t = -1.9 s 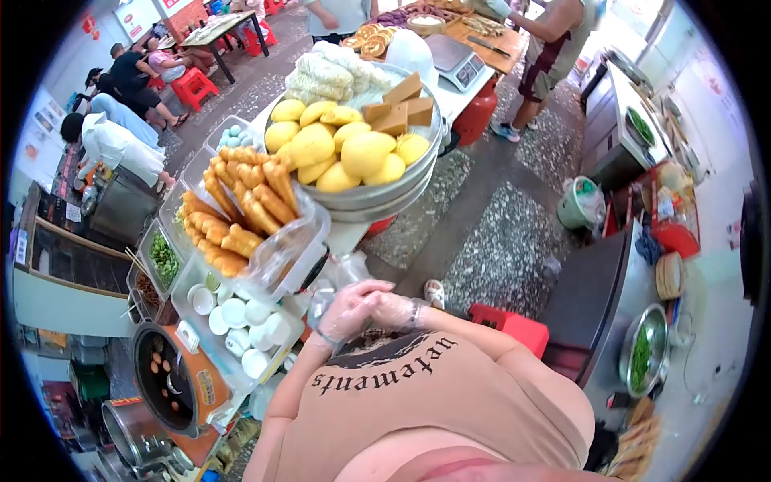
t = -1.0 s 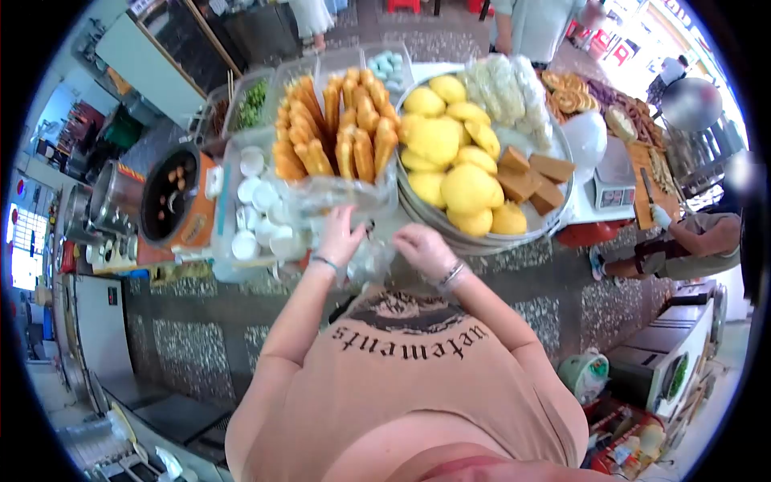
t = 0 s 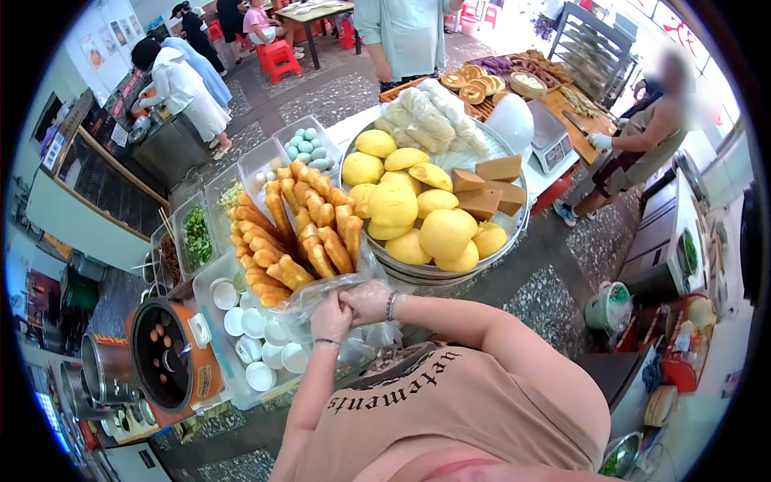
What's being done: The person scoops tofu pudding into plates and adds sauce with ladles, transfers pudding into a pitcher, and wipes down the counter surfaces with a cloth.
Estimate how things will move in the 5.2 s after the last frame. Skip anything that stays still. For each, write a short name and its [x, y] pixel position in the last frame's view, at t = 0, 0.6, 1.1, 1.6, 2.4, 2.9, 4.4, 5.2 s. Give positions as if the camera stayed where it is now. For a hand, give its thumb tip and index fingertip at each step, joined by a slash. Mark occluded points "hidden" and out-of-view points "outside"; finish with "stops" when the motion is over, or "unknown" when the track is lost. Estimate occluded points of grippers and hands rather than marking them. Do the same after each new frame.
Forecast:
left hand: [347, 302]/[342, 297] [350, 303]/[345, 296] [349, 301]/[345, 295] [347, 302]/[342, 300] [346, 309]/[345, 300] [348, 309]/[348, 300] [342, 303]/[341, 306] [379, 323]/[363, 312]
right hand: [349, 326]/[350, 304] [350, 322]/[352, 306] [350, 322]/[352, 305] [351, 322]/[348, 305] [349, 327]/[348, 311] [350, 327]/[350, 312] [343, 322]/[335, 299] [343, 314]/[327, 308]

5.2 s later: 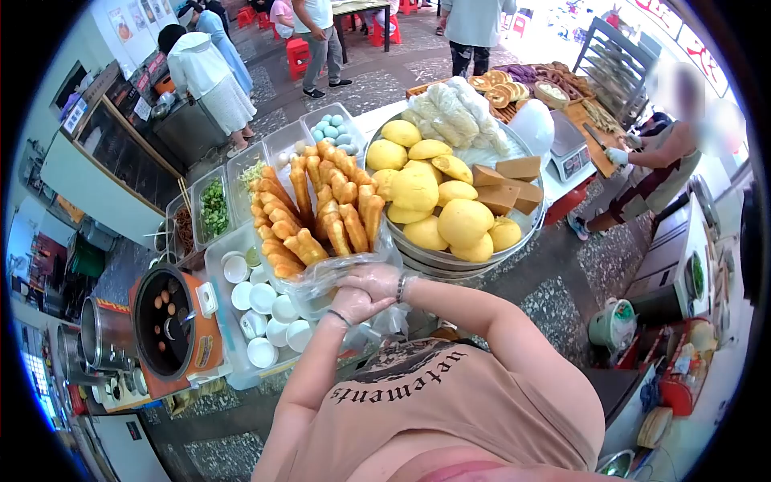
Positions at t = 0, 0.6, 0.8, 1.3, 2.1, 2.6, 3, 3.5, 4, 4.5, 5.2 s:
left hand: [391, 304]/[375, 293] [386, 299]/[373, 290] [388, 304]/[377, 289] [388, 303]/[376, 286] [379, 317]/[355, 298] [278, 444]/[281, 440] outside [146, 463]/[150, 460] [145, 480]/[148, 479] [100, 437]/[102, 436] [78, 392]/[80, 393]
right hand: [356, 292]/[341, 285] [357, 297]/[341, 285] [361, 297]/[344, 286] [360, 299]/[341, 284] [359, 300]/[349, 288] [313, 374]/[303, 364] outside [144, 464]/[150, 469] [129, 459]/[132, 460] [104, 415]/[107, 416] [87, 403]/[90, 404]

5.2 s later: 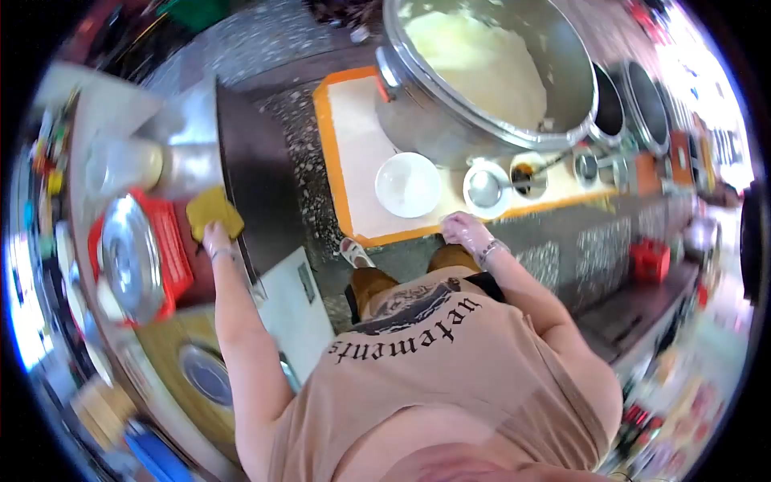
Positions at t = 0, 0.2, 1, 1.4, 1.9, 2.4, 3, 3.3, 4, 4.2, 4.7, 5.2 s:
yellow cleaning cloth with black trim: [213, 210] [216, 211] [585, 261] [587, 186] [560, 173] [634, 191] [647, 134] [646, 116] [628, 78] [646, 88] [625, 87] [619, 79]
left hand: [220, 218]/[216, 219] [224, 215]/[204, 212] [581, 286]/[585, 257] [583, 230]/[578, 210] [576, 236]/[565, 222] [608, 204]/[603, 189] [661, 131]/[663, 119] [659, 130]/[658, 118] stops
right hand: [444, 224]/[441, 226] [398, 251]/[400, 249] [594, 256]/[590, 250] [585, 206]/[589, 194] [557, 177]/[553, 167] [637, 200]/[637, 188] [643, 133]/[648, 130] [643, 106]/[644, 105] [631, 79]/[630, 79] [649, 93]/[651, 92] [625, 88]/[623, 82] [620, 79]/[618, 76]

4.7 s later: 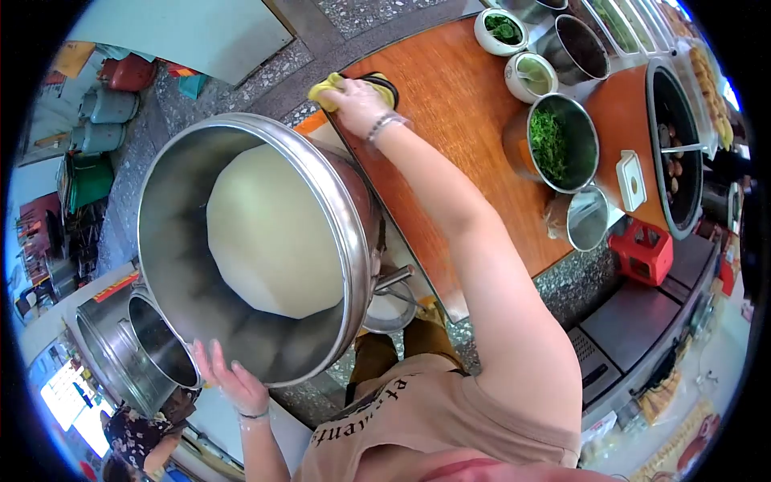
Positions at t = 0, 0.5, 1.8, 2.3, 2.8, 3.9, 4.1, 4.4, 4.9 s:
yellow cleaning cloth with black trim: [349, 92] [328, 85] [496, 311] [577, 261] [579, 293] [516, 338] [513, 254] [489, 249] [450, 337]
left hand: [233, 365]/[213, 343] [233, 364]/[214, 342] [297, 456]/[272, 463] [486, 431]/[503, 425] [541, 404]/[552, 390] [528, 391]/[527, 371] [492, 408]/[487, 391] [470, 413]/[455, 397] [393, 431]/[376, 415]
right hand: [344, 100]/[336, 88] [326, 86]/[324, 80] [479, 327]/[477, 315] [567, 271]/[565, 258] [590, 296]/[590, 272] [524, 317]/[513, 300] [506, 274]/[507, 250] [486, 269]/[479, 256] [453, 349]/[445, 336]

